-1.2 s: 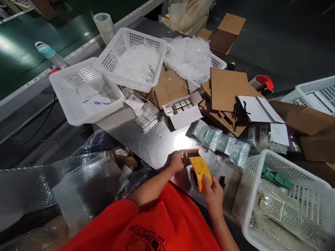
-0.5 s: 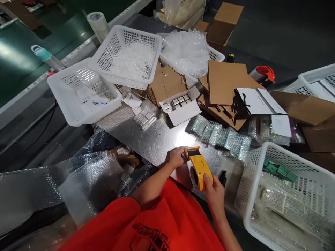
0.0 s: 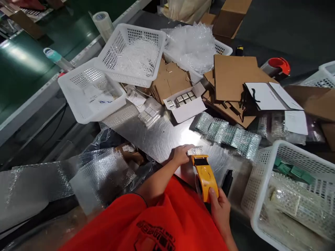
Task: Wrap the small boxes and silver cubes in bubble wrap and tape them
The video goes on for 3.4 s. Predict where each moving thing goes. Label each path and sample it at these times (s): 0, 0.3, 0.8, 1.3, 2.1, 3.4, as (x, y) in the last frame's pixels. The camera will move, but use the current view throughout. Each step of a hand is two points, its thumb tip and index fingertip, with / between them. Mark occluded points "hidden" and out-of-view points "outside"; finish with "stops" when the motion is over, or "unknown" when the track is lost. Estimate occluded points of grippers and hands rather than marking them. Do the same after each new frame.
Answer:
yellow tape dispenser: (205, 177) (199, 173) (198, 169) (197, 176) (195, 158) (187, 150)
bubble-wrapped pack of silver cubes: (194, 151) (192, 149) (195, 145) (192, 147) (188, 139) (178, 134)
left hand: (188, 155)/(194, 146) (184, 156)/(192, 142) (184, 157)/(201, 150) (184, 156)/(197, 147) (186, 151)/(192, 132) (176, 147)/(181, 128)
right hand: (209, 185)/(207, 189) (205, 182)/(202, 187) (202, 179)/(199, 183) (201, 185)/(197, 188) (199, 163)/(198, 170) (193, 156)/(193, 162)

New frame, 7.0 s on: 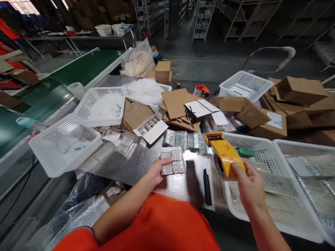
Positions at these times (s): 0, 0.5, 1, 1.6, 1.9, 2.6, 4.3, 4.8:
yellow tape dispenser: (225, 156) outside hidden hidden hidden hidden hidden hidden
bubble-wrapped pack of silver cubes: (173, 161) (189, 165) (207, 169) (192, 171) (185, 171) (183, 173) (129, 141) (126, 141)
left hand: (176, 159)/(174, 155) (189, 163)/(189, 162) (207, 167)/(202, 162) (199, 168)/(188, 160) (189, 166)/(178, 159) (183, 192)/(179, 162) (131, 146)/(126, 133) (115, 141)/(112, 140)
right hand: (231, 154)/(232, 160) outside unknown

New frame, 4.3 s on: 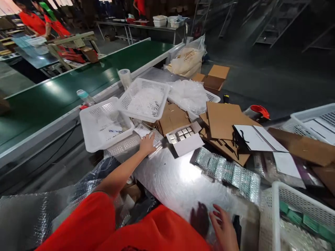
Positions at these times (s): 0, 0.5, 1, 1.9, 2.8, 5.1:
left hand: (155, 149)/(154, 133) (142, 138)/(139, 135) (147, 142)/(144, 147) (148, 143)/(145, 150) (173, 155)/(175, 156) (168, 135)/(173, 137)

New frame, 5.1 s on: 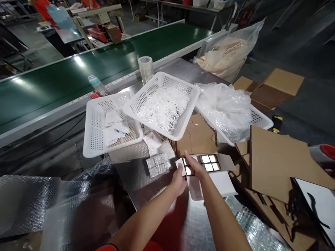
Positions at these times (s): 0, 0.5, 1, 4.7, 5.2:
bunch of silver cubes: (187, 166) (186, 166) (187, 166) outside outside
left hand: (182, 160)/(188, 163) (181, 159)/(187, 162) (180, 160)/(186, 162) outside outside

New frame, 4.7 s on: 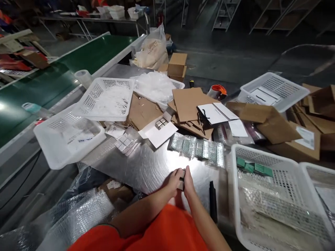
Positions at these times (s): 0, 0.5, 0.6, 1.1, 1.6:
bunch of silver cubes: (182, 179) (183, 181) (182, 179) (182, 170) (180, 173)
left hand: (182, 167)/(183, 171) (182, 168)/(186, 178) (181, 168)/(185, 177) (188, 172)/(184, 164) (179, 180)/(181, 161)
right hand: (183, 164)/(179, 168) (181, 180)/(181, 172) (181, 178)/(181, 171) (201, 185)/(202, 181) (180, 185)/(184, 167)

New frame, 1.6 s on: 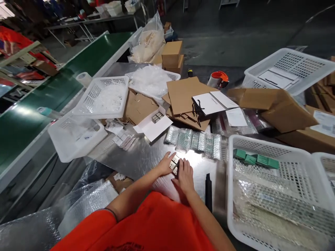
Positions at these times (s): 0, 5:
bunch of silver cubes: (175, 165) (192, 173)
left hand: (173, 172)/(177, 154) (146, 172)/(139, 157)
right hand: (176, 177)/(180, 159) (236, 162)/(247, 153)

